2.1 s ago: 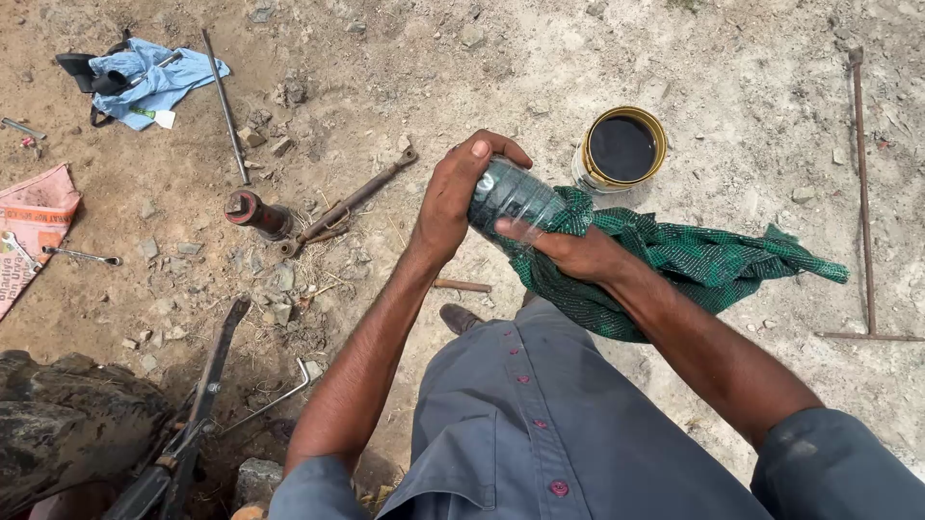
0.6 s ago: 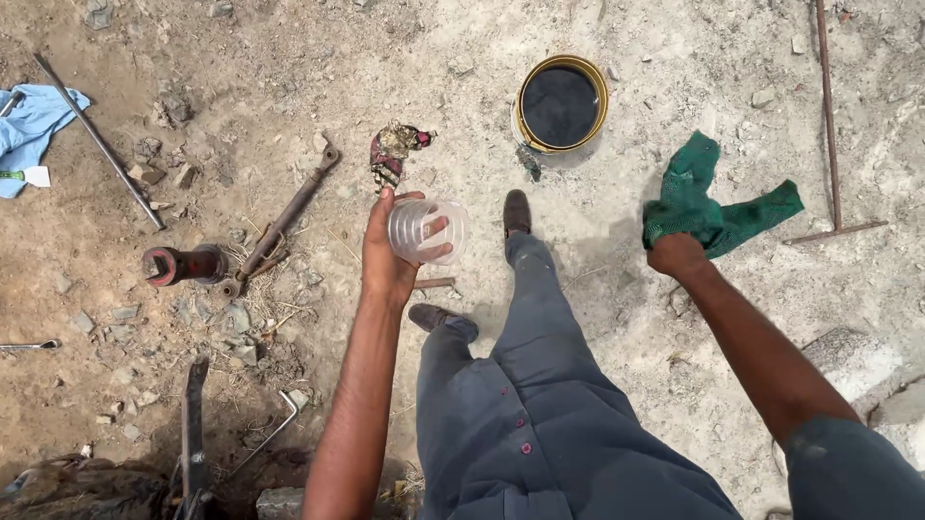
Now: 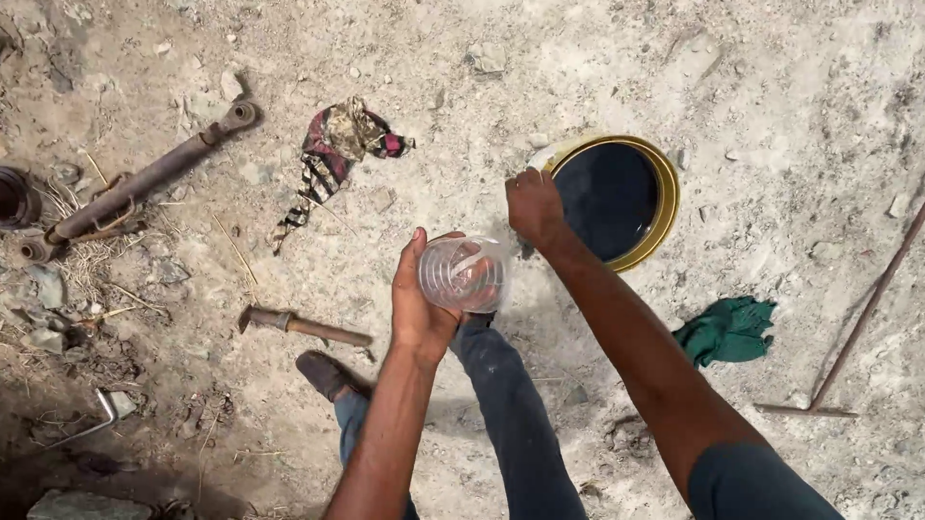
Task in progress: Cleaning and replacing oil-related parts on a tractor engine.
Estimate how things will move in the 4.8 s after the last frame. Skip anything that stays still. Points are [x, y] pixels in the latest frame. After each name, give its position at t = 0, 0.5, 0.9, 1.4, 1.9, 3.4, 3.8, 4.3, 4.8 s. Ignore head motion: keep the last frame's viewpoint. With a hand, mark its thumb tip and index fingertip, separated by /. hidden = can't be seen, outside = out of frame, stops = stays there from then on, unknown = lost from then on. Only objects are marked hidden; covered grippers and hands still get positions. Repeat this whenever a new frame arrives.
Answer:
clear ribbed plastic cup cut from a bottle: [464, 273] [464, 289] [468, 300] [448, 361] [345, 471] outside outside [145, 467] [174, 421]
yellow-rimmed oil bucket: [607, 201] [607, 201] [622, 211] [602, 223] [280, 382] [129, 486] [127, 475] stops
left hand: [413, 236]/[457, 238] [423, 254]/[455, 259] [418, 269]/[453, 269] [390, 356]/[426, 337] [314, 494]/[327, 465] outside outside [175, 482]/[162, 455] [192, 461]/[190, 441]
right hand: [516, 202]/[515, 185] [565, 221]/[574, 188] [644, 226]/[658, 243] [648, 188]/[670, 182] [379, 279]/[388, 265] [179, 416]/[172, 404] [190, 405]/[188, 413] [132, 463]/[136, 457] [164, 422]/[163, 415]

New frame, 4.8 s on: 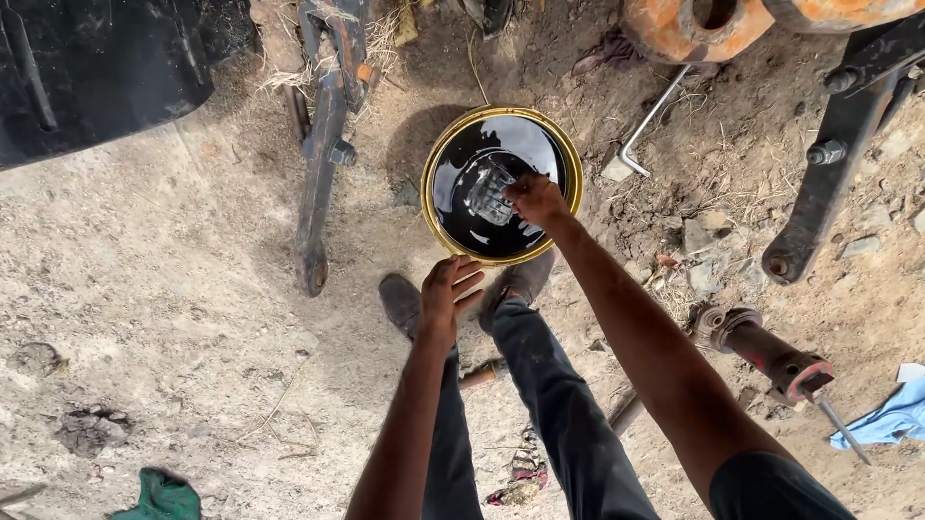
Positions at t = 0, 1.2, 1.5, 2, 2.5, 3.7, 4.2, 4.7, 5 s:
clear ribbed plastic cup cut from a bottle: [493, 195] [524, 271] [584, 407] outside outside [728, 482] [714, 501] outside outside
left hand: [451, 260]/[467, 258] [455, 300]/[467, 290] [438, 393]/[449, 365] outside/[504, 500] outside/[567, 509] outside unknown
right hand: [502, 191]/[508, 196] [539, 315]/[545, 311] [591, 455]/[609, 447] outside outside outside/[684, 516] unknown

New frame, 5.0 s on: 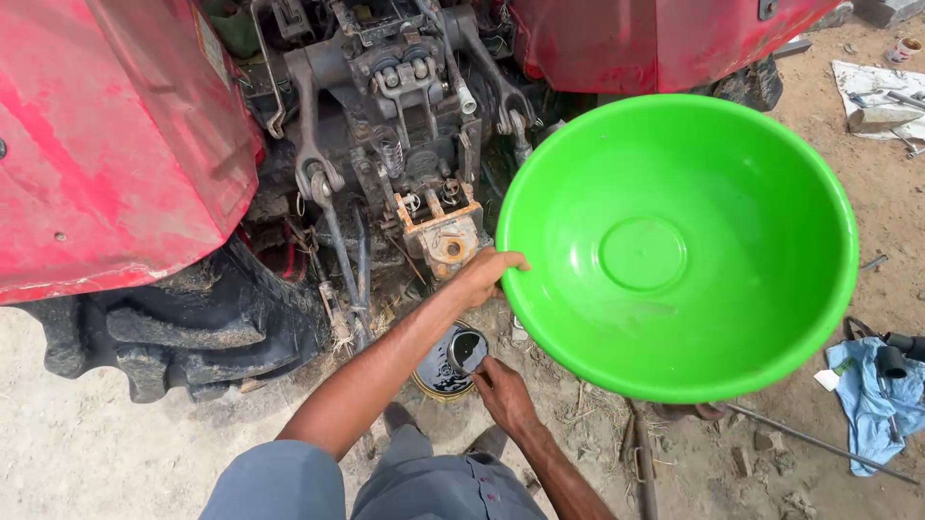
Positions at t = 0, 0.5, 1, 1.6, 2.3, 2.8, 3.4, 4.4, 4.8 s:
clear ribbed plastic cup cut from a bottle: [467, 351] [456, 355] [449, 340] [403, 243] [384, 206] [383, 195] [392, 198] stops
bright green plastic basin: [673, 248] [411, 231] [392, 291] [356, 262] [351, 231] [363, 242] stops
left hand: [525, 266]/[530, 265] [359, 288]/[363, 288] [365, 336]/[369, 338] [373, 359]/[381, 362] [378, 350]/[386, 356] [381, 354]/[387, 361] [385, 350]/[390, 359] stops
right hand: [474, 378]/[483, 374] [469, 381]/[478, 378] [461, 363]/[462, 360] [415, 261]/[423, 260] [395, 219]/[399, 215] [393, 205]/[401, 204] [394, 195]/[407, 197] [382, 185]/[405, 194] [378, 180]/[401, 190]

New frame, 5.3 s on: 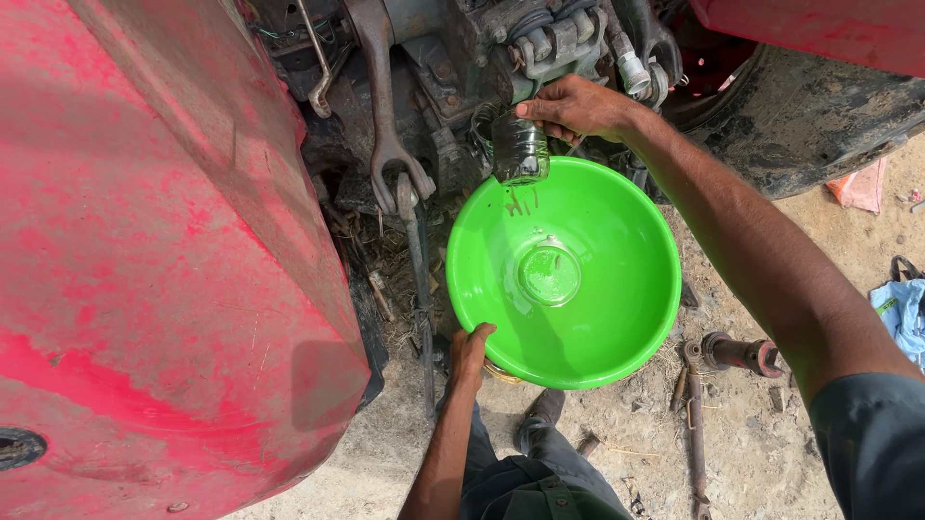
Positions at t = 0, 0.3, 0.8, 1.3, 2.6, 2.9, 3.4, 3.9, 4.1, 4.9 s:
clear ribbed plastic cup cut from a bottle: [519, 149] [513, 134] [512, 117] [519, 107] [609, 372] [607, 386] [578, 359] [605, 340] [611, 343] [606, 373]
bright green plastic basin: [562, 272] [563, 271] [562, 269] [561, 266] [529, 287] [515, 312] [492, 304] [516, 335] [523, 356] [514, 339]
left hand: [489, 326]/[490, 327] [488, 324]/[488, 324] [487, 321]/[488, 320] [488, 321]/[488, 322] [478, 357]/[477, 351] [477, 384]/[475, 377] [481, 387]/[475, 378] [542, 404]/[541, 398] [559, 414]/[553, 406] [545, 399]/[534, 389]
right hand: [519, 112]/[545, 135] [522, 89]/[546, 119] [540, 67]/[555, 99] [551, 63]/[549, 98] [624, 392]/[624, 383] [627, 406]/[626, 393] [591, 374]/[595, 363] [627, 351]/[625, 339] [636, 346]/[631, 334] [627, 381]/[625, 370]

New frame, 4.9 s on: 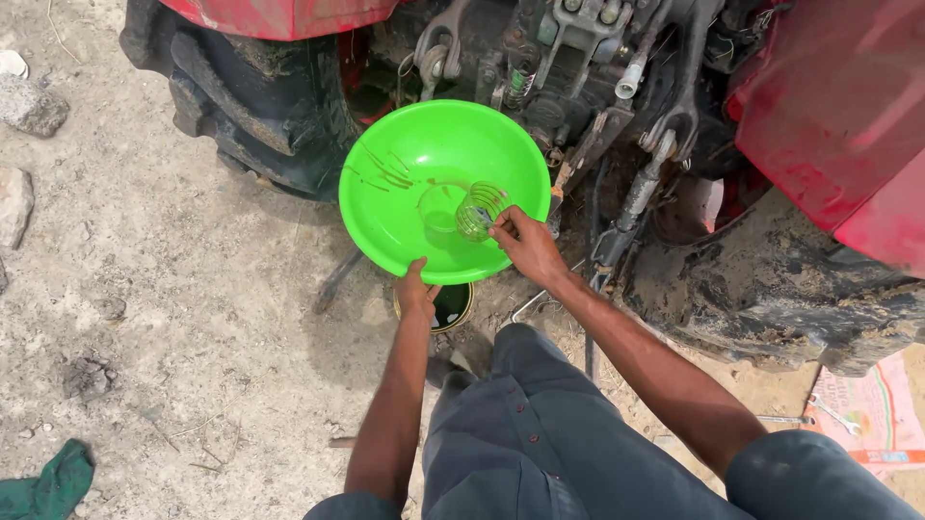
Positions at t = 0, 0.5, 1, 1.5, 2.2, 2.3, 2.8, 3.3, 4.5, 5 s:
clear ribbed plastic cup cut from a bottle: [483, 211] [492, 209] [503, 216] [506, 219] [522, 219] [524, 219] [535, 207] [538, 262] [462, 294] hidden
bright green plastic basin: [444, 192] [442, 193] [441, 227] [443, 235] [455, 230] [458, 230] [464, 218] [443, 191] [475, 232] [475, 232]
left hand: [424, 259]/[422, 256] [427, 265]/[421, 262] [453, 304]/[454, 304] [473, 314]/[475, 313] [480, 311]/[478, 309] [480, 310]/[479, 309] [479, 292]/[477, 294] [454, 266]/[449, 266] [455, 334]/[462, 330] [438, 329]/[441, 320]
right hand: [493, 231]/[499, 229] [501, 229]/[507, 226] [516, 232]/[521, 226] [521, 236]/[525, 231] [537, 231]/[540, 227] [538, 230]/[542, 227] [549, 220]/[552, 217] [558, 281]/[560, 277] [471, 284]/[471, 290] [482, 288]/[472, 293]

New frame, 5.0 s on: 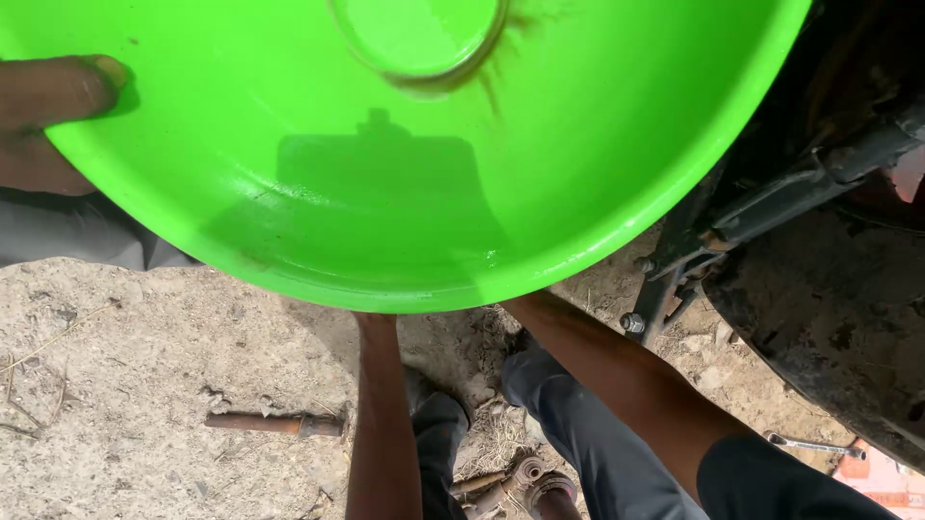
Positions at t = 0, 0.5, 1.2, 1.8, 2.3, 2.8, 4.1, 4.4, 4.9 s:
clear ribbed plastic cup cut from a bottle: hidden hidden [492, 267] [484, 294] [485, 301] [489, 304] [478, 300] [481, 287] [489, 268]
yellow-rimmed oil bucket: hidden hidden [467, 272] [470, 300] [451, 311] [463, 316] [477, 304] [494, 278] [494, 278]
left hand: [348, 268]/[364, 248] [408, 240]/[422, 227] [442, 264]/[435, 279] [445, 297]/[435, 318] [451, 310]/[446, 333] [449, 316]/[444, 338] [402, 280]/[397, 280] [412, 274]/[408, 257] [413, 285]/[410, 274]
right hand: [433, 227]/[414, 228] [529, 285]/[494, 235] [491, 291]/[496, 292] [491, 320]/[495, 317] [492, 327]/[494, 324] [492, 328]/[495, 327] [484, 310]/[480, 311] [487, 289]/[484, 294] [497, 293]/[498, 291]

